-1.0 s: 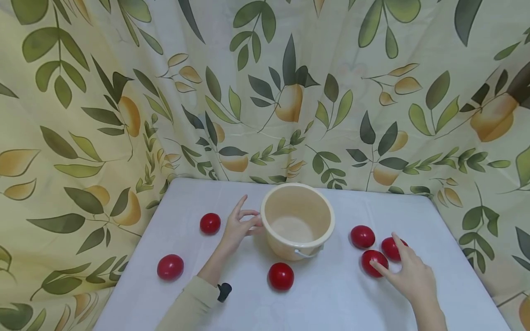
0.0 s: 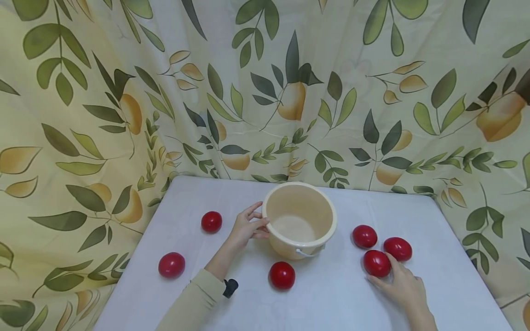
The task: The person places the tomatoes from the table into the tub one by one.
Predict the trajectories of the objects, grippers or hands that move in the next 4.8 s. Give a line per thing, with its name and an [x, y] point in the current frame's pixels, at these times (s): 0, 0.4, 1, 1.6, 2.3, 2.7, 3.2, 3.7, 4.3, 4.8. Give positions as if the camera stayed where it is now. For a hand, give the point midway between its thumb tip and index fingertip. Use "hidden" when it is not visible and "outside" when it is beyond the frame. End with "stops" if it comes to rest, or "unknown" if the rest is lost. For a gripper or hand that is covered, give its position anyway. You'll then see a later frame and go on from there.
red tomato: [376, 263] [376, 263] [365, 226] [312, 199] [281, 211] [281, 216] [284, 219] stops
right hand: [385, 267] [384, 266] [375, 228] [323, 201] [291, 212] [292, 217] [293, 218] [295, 215] [298, 200] [353, 185]

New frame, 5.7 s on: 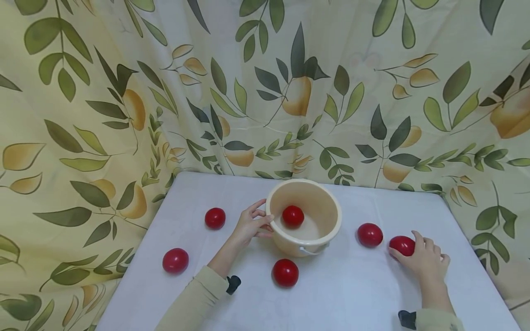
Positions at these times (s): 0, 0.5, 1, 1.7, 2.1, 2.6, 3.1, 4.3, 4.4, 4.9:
red tomato: [402, 247] [402, 248] [405, 243] [368, 197] [324, 192] [288, 205] [281, 215] [281, 220] [293, 227] [293, 227]
right hand: [410, 241] [412, 251] [415, 244] [382, 201] [336, 194] [299, 207] [290, 218] [289, 217] [288, 210] [323, 192]

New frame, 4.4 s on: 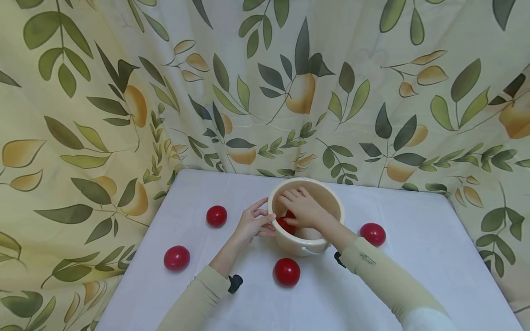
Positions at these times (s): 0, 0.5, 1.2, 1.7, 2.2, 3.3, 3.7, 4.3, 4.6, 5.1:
red tomato: [373, 234] [373, 234] [373, 234] [371, 235] [371, 225] [290, 204] [284, 215] [284, 224] stops
right hand: [290, 210] [326, 191] [379, 225] [380, 237] [381, 227] [298, 206] [292, 217] [295, 225] [294, 225] [304, 192]

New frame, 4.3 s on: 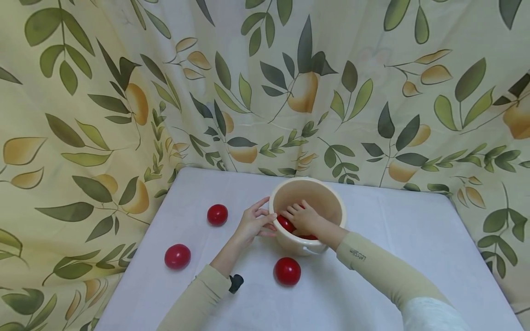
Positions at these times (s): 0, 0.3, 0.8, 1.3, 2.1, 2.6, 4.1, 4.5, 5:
red tomato: [177, 257] [177, 257] [177, 257] [177, 257] [177, 257] [177, 257] [179, 255] [200, 227] [255, 189]
left hand: [283, 206] [283, 205] [283, 205] [283, 205] [282, 205] [234, 222] [190, 253] [211, 227] [263, 190]
right hand: [296, 225] [295, 224] [306, 191] [357, 197] [351, 213] stops

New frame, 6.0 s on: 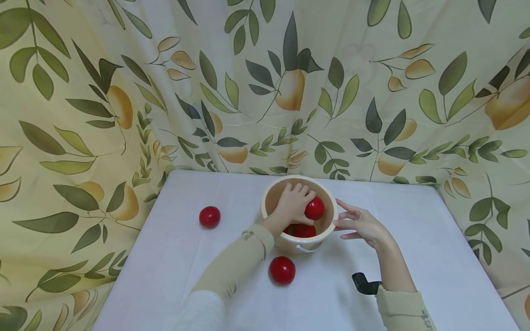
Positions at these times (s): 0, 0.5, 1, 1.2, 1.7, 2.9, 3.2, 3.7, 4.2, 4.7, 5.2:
red tomato: [210, 217] [210, 217] [210, 217] [210, 217] [210, 217] [209, 217] [210, 216] [214, 214] [231, 195] [266, 185] [299, 205]
left hand: [321, 208] [319, 213] [318, 211] [324, 206] [314, 195] [220, 216] [220, 216] [223, 215] [240, 196] [276, 186] [308, 204]

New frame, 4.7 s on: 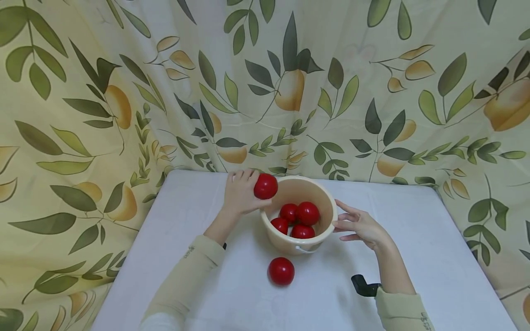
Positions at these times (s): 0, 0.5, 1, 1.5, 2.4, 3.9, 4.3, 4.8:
red tomato: [265, 186] [298, 205] [294, 207] [288, 210] [281, 211] stops
left hand: [275, 186] [308, 205] [304, 206] [296, 208] [305, 198] [290, 271] stops

